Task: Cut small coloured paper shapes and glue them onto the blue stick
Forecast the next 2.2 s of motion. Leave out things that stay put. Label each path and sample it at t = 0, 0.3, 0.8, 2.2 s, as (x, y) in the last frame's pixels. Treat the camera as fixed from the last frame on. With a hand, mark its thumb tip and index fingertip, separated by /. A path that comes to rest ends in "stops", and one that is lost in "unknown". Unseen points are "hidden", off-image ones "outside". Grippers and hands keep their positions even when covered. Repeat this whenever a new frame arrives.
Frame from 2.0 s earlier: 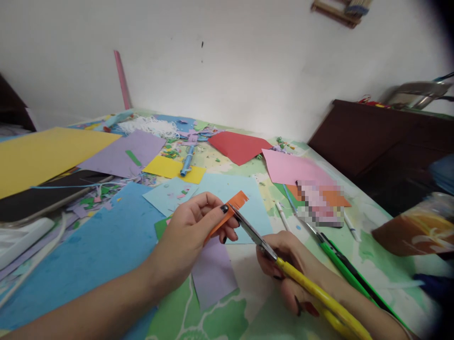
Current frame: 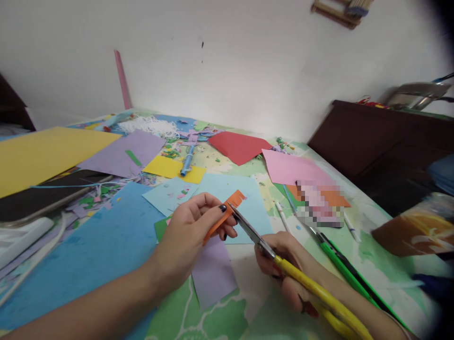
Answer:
right hand: (273, 313)/(279, 271) (268, 312)/(278, 271) (269, 302)/(278, 275) (261, 308)/(278, 272)

